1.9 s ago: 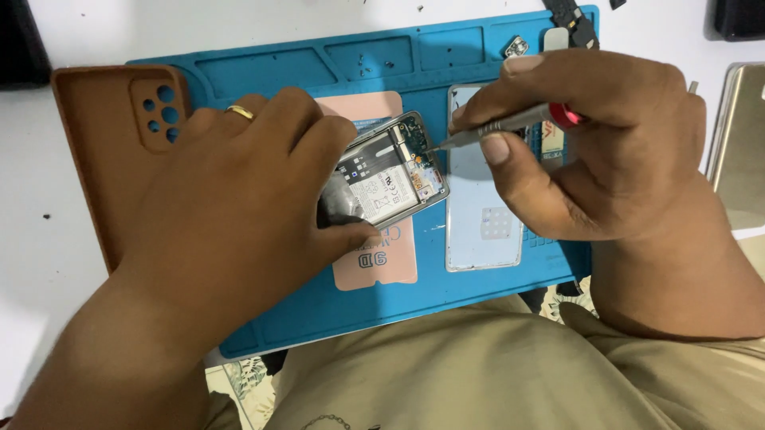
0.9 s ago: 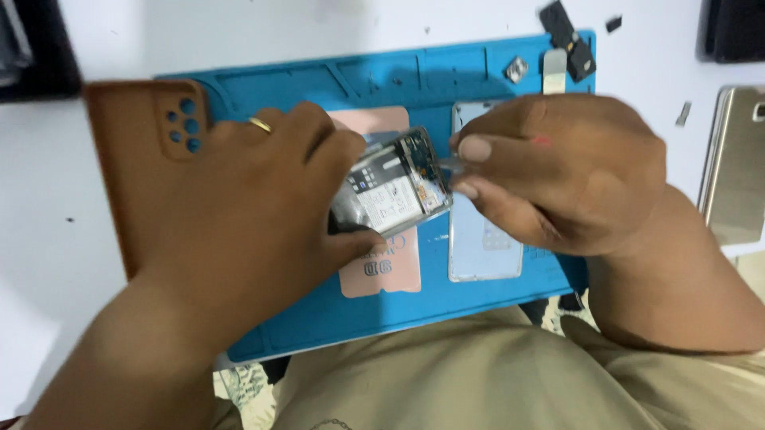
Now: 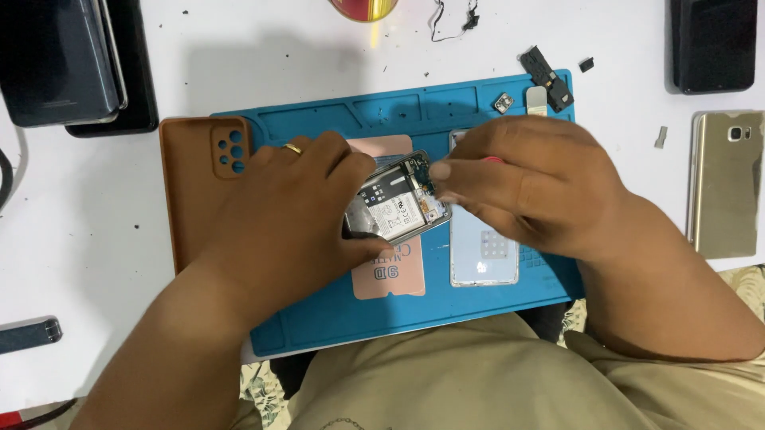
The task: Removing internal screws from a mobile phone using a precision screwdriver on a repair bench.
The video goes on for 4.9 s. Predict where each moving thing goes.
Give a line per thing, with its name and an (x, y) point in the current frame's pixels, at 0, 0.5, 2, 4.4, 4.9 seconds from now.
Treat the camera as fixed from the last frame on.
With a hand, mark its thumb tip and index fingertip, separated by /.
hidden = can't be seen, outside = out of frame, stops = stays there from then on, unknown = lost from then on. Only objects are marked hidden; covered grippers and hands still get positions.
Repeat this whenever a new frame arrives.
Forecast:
opened smartphone with exposed battery: (378, 207) (378, 209) (378, 225) (367, 254) (349, 248)
silver precision screwdriver with red cap: (464, 171) hidden hidden (630, 105) (474, 208)
left hand: (378, 256)/(363, 178) (376, 253)/(364, 181) (364, 276)/(354, 191) (321, 276)/(350, 186) (295, 257)/(296, 181)
right hand: (451, 191)/(446, 173) (472, 176)/(436, 167) (449, 200)/(430, 174) (682, 94)/(647, 100) (450, 226)/(442, 209)

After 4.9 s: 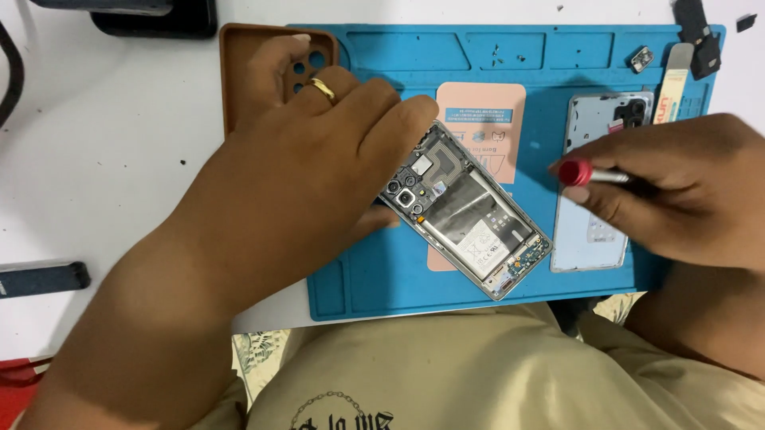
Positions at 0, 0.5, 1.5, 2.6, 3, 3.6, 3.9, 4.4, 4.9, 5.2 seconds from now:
opened smartphone with exposed battery: (460, 209) (500, 208) (493, 208) stops
silver precision screwdriver with red cap: (612, 177) (632, 134) (672, 50) (602, 116) (576, 137) (539, 144) (508, 159) (567, 151) (645, 80) (624, 98)
left hand: (383, 212)/(421, 116) (448, 148)/(463, 124) (447, 178)/(463, 140) (447, 189)/(461, 146) (450, 201)/(480, 139) (446, 214)/(469, 133) (446, 219)/(458, 136) (445, 223)/(458, 141) (444, 224)/(460, 137) (449, 213)/(448, 150)
right hand: (575, 195)/(560, 174) outside (666, 68)/(686, 76) (608, 126)/(585, 110) (561, 141)/(557, 127) (530, 147)/(539, 125) (529, 135)/(510, 138) (554, 141)/(524, 129) (566, 121)/(735, 1) (549, 128)/(719, 23)

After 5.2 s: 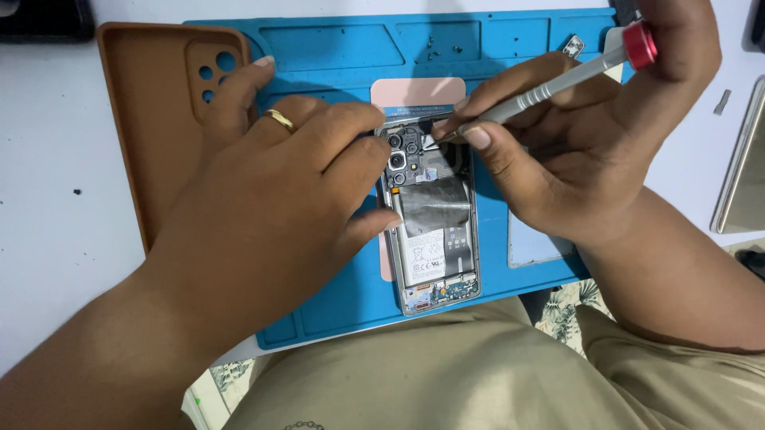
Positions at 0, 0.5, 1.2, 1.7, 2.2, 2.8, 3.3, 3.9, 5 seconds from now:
silver precision screwdriver with red cap: (544, 91) (533, 98) (488, 169) hidden hidden (606, 98) (613, 19) (537, 167) (473, 185)
small square metal phone module: (573, 47) (573, 47) (573, 47) (573, 47) (573, 47) (573, 47) (577, 44) (457, 185) (433, 168)
left hand: (385, 223)/(374, 157) (384, 225)/(372, 157) (382, 226)/(370, 159) (388, 215)/(378, 154) (392, 217)/(386, 153) (396, 222)/(388, 152) (392, 218)/(385, 154) (444, 189)/(445, 156) (421, 176)/(426, 188)
right hand: (477, 126)/(625, 8) (467, 131)/(605, 13) (461, 193)/(508, 145) (466, 188)/(481, 163) (474, 181)/(481, 156) (591, 95)/(572, 71) (566, 60)/(602, 53) (463, 209)/(482, 178) (465, 168)/(444, 158)

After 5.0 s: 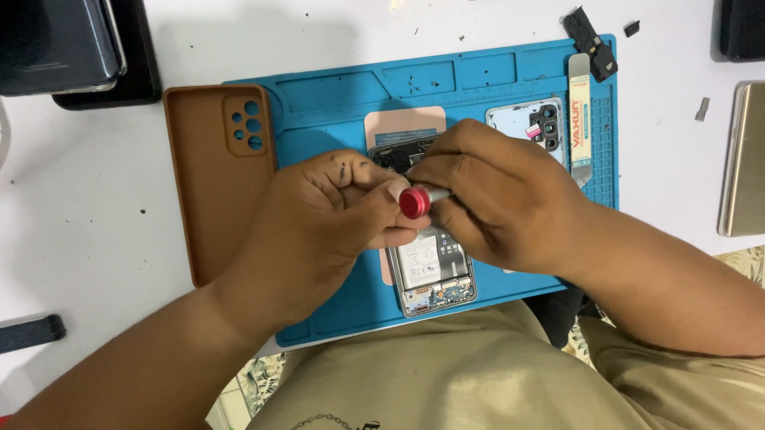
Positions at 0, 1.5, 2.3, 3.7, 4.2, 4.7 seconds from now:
silver precision screwdriver with red cap: (440, 195) (483, 152) (430, 189) (530, 115) (455, 196) (418, 232)
left hand: (404, 190)/(409, 201) (405, 182)/(407, 190) (405, 184)/(395, 192) (409, 192)/(408, 170) (420, 209)/(412, 195) (403, 196)/(394, 187)
right hand: (432, 181)/(416, 174) (428, 196)/(443, 156) (420, 176)/(406, 157) (487, 132)/(493, 129) (443, 188)/(424, 169) (431, 187)/(424, 175)

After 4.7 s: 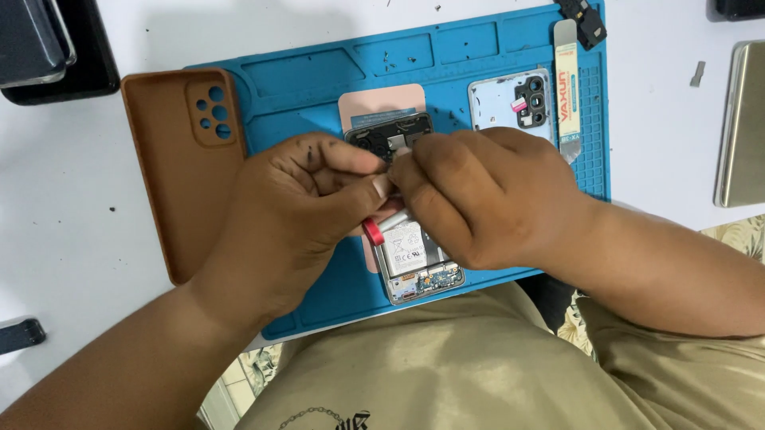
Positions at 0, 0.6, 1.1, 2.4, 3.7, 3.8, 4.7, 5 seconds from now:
silver precision screwdriver with red cap: (400, 217) (485, 104) (466, 156) (475, 120) (409, 199) (420, 182) (502, 101) (501, 99)
small square metal phone module: (397, 170) (396, 172) (402, 173) (412, 183) hidden hidden hidden (295, 117)
left hand: (384, 181)/(373, 171) (383, 180)/(385, 165) (392, 186)/(384, 173) (399, 196)/(373, 166) (394, 217)/(381, 155) (383, 206)/(372, 147) (319, 138)/(325, 147) (364, 163)/(360, 140)
right hand: (412, 169)/(404, 157) (479, 114)/(466, 111) (419, 185)/(429, 160) (481, 136)/(489, 122) (430, 191)/(435, 176) (439, 181)/(444, 157) (474, 104)/(484, 108) (463, 111)/(470, 103)

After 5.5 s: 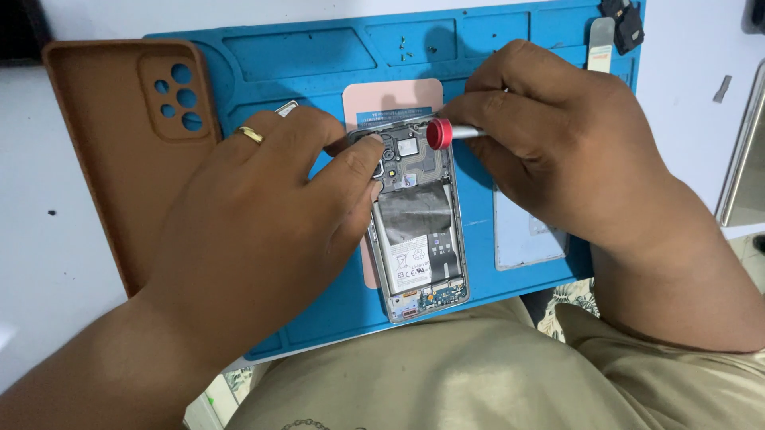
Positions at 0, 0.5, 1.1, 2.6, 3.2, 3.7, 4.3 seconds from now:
silver precision screwdriver with red cap: (472, 131) (608, 63) (537, 31) (538, 35) (548, 52) (513, 119) (504, 132)
right hand: (460, 114)/(445, 112) (663, 29)/(553, 46) (483, 61)/outside (498, 53)/outside (490, 82)/outside (471, 140)/(532, 81) (463, 149)/(516, 95)

